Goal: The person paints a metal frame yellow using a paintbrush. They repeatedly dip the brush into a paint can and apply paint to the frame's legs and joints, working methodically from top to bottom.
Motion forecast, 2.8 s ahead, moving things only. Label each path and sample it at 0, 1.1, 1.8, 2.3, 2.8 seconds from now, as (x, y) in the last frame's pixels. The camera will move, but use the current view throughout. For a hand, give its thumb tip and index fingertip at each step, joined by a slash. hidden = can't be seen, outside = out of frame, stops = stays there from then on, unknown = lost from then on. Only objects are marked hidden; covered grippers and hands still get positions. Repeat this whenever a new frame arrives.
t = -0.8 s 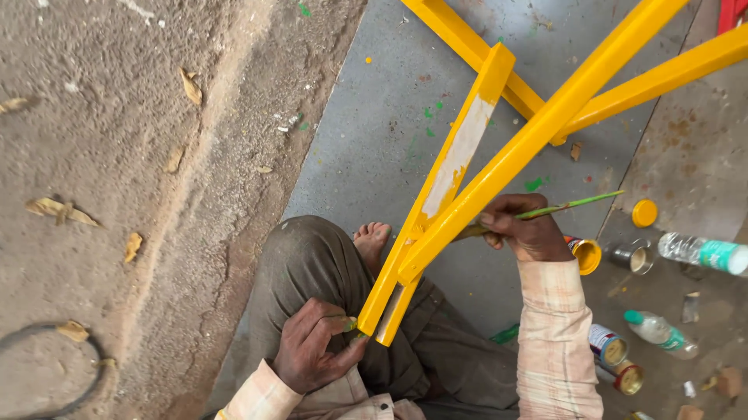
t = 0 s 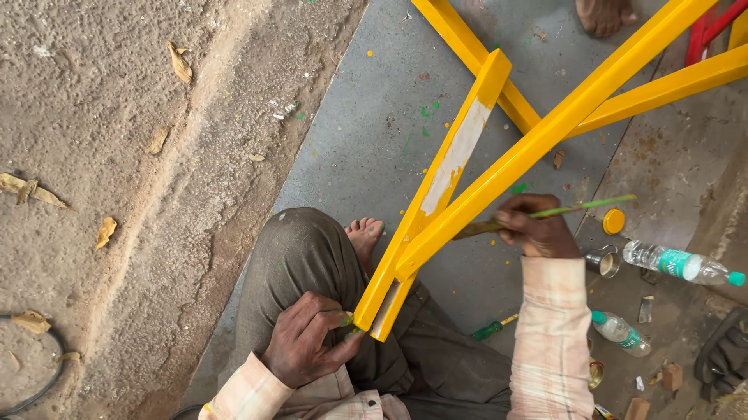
green-handled paintbrush: (534, 215) (523, 247) (610, 245) (532, 183) (562, 167)
right hand: (507, 218)/(503, 218) (412, 230)/(421, 227) (588, 222)/(585, 222) (505, 180)/(504, 165) (527, 167)/(526, 158)

